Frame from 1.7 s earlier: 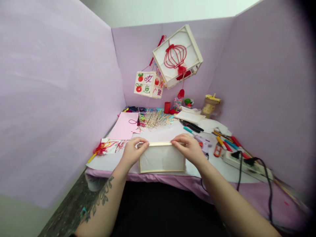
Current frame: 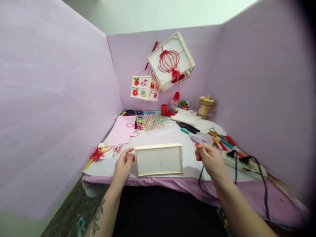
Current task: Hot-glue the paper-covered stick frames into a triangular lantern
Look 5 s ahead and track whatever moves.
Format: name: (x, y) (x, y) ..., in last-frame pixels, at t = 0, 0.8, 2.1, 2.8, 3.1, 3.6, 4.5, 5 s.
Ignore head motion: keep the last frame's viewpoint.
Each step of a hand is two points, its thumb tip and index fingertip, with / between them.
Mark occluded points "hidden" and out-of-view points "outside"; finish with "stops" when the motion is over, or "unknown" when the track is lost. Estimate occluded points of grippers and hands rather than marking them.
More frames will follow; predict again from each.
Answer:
triangular lantern of paper-covered stick frames: (159, 160) (158, 148) (160, 151) (156, 149) (151, 147) (147, 145) (150, 149) (150, 150)
lilac hot glue gun: (200, 140) (200, 140) (200, 140) (200, 140) (200, 142) (197, 140) (187, 155) (187, 155)
left hand: (132, 152)/(133, 150) (146, 160)/(142, 156) (150, 167)/(146, 163) (149, 166)/(145, 162) (148, 163)/(144, 160) (146, 162)/(141, 159) (155, 168)/(152, 164) (156, 169)/(154, 165)
right hand: (197, 144)/(197, 155) (180, 158)/(181, 151) (178, 163)/(179, 157) (186, 154)/(189, 141) (196, 144)/(204, 143) (198, 141)/(200, 141) (186, 162)/(186, 163) (184, 161)/(186, 162)

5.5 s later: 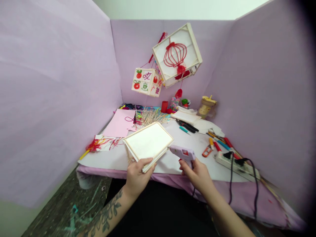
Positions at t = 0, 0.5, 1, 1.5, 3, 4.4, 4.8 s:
lilac hot glue gun: (184, 154) (178, 161) (183, 155) (185, 153) (186, 151) (190, 149) (190, 150)
right hand: (181, 161)/(181, 162) (176, 169)/(176, 169) (179, 163)/(180, 164) (181, 159)/(182, 160) (182, 158)/(183, 160) (185, 155)/(186, 158) (185, 155)/(186, 158)

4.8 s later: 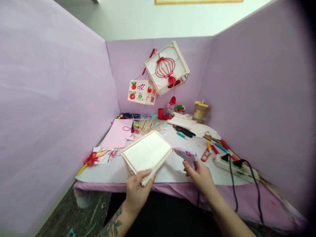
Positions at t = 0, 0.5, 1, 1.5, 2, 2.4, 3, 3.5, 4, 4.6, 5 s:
triangular lantern of paper-covered stick frames: (147, 155) (147, 155) (147, 154) (147, 154) (147, 154) (147, 153) (147, 153) (148, 150) stops
lilac hot glue gun: (188, 156) (187, 155) (186, 156) (183, 160) (183, 160) (174, 173) (177, 167) (174, 169) stops
left hand: (152, 175)/(150, 172) (152, 175)/(150, 172) (152, 174)/(150, 171) (152, 174)/(150, 171) (152, 174)/(150, 171) (152, 173)/(150, 170) (152, 173)/(150, 169) (153, 170)/(151, 166) (154, 167)/(153, 163) stops
right hand: (183, 162)/(185, 165) (184, 161)/(184, 165) (183, 163)/(184, 166) (181, 166)/(182, 168) (180, 167)/(181, 169) (172, 181)/(172, 182) (175, 173)/(176, 175) (172, 176)/(174, 179) (171, 182)/(172, 184) stops

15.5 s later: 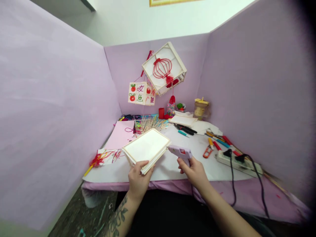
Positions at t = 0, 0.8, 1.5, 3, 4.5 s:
triangular lantern of paper-covered stick frames: (147, 149) (159, 155) (159, 156) (142, 151) (143, 151)
lilac hot glue gun: (181, 153) (216, 158) (209, 163) (191, 161) (191, 161)
left hand: (151, 166)/(147, 163) (148, 176)/(140, 174) (147, 174)/(138, 170) stops
right hand: (180, 158)/(181, 160) (195, 162)/(195, 152) (188, 167)/(188, 157) (182, 164)/(184, 166) (182, 163)/(182, 164)

